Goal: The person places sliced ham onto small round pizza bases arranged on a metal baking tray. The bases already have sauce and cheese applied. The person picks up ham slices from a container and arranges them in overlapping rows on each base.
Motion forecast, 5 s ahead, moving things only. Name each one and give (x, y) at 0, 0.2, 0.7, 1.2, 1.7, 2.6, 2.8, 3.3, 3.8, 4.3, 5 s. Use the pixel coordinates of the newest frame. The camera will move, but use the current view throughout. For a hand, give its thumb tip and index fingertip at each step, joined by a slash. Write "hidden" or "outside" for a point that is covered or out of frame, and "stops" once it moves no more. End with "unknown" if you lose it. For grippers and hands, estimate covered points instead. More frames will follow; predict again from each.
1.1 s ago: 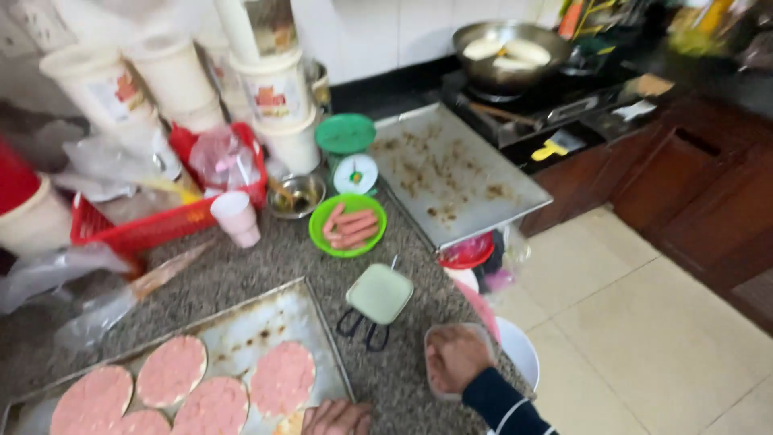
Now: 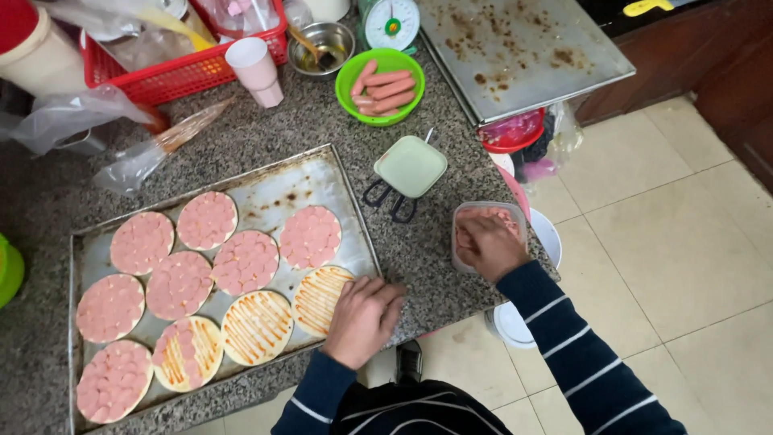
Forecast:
handful of pink ham slices: hidden hidden (501, 238) (422, 260) (305, 316) (193, 365) (202, 363) (205, 375) (200, 374) (191, 377) (196, 383)
left hand: (400, 301)/(404, 295) (399, 303)/(402, 296) (400, 300)/(402, 295) (384, 287)/(389, 277) (273, 320)/(270, 315) (156, 373)/(156, 372) (118, 390)/(120, 391) (151, 378)/(147, 383) (134, 375)/(131, 397) (141, 380)/(141, 390) (110, 393)/(115, 392)
right hand: (460, 251)/(456, 222) (463, 241)/(459, 230) (502, 221)/(488, 216) (428, 239)/(408, 238) (296, 299)/(288, 298) (177, 359)/(184, 353) (185, 350)/(193, 346) (189, 363)/(197, 355) (184, 362)/(192, 357) (181, 366)/(185, 362) (179, 370)/(187, 371)

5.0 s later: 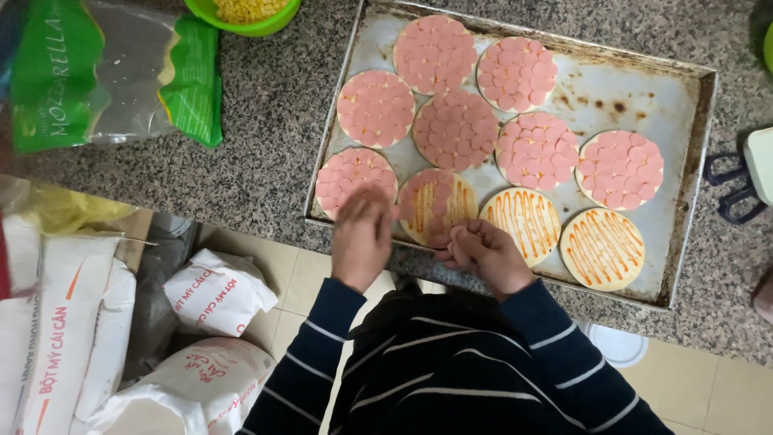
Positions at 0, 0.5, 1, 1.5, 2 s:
left hand: (394, 210)/(391, 210) (412, 220)/(400, 225) (441, 238)/(430, 230) (400, 218)/(393, 226) (421, 229)/(410, 241)
right hand: (456, 229)/(448, 230) (455, 230)/(447, 235) (453, 233)/(439, 232) (463, 228)/(449, 228) (474, 228)/(460, 227)

